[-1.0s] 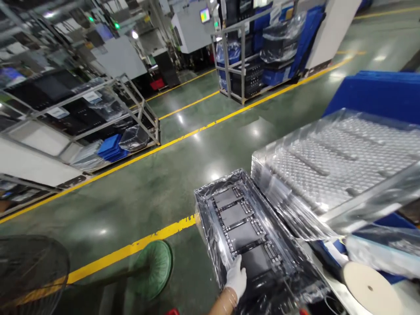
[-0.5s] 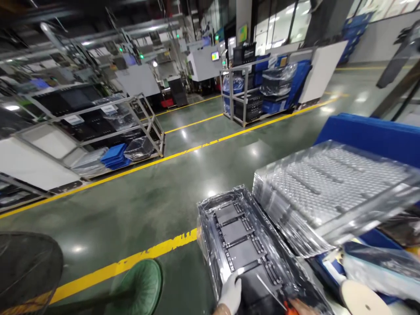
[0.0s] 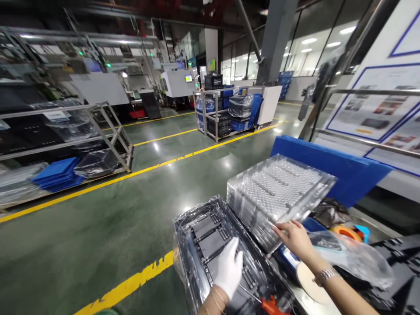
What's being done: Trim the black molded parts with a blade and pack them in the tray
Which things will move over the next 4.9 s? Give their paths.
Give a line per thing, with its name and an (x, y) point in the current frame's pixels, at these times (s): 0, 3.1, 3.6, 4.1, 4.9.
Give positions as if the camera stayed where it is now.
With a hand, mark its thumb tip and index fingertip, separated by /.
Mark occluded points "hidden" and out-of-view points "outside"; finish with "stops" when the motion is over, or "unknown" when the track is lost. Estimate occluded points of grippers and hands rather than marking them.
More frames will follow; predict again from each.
clear plastic tray: (280, 188) (249, 264) stops
right hand: (268, 230)/(272, 227) outside outside unknown

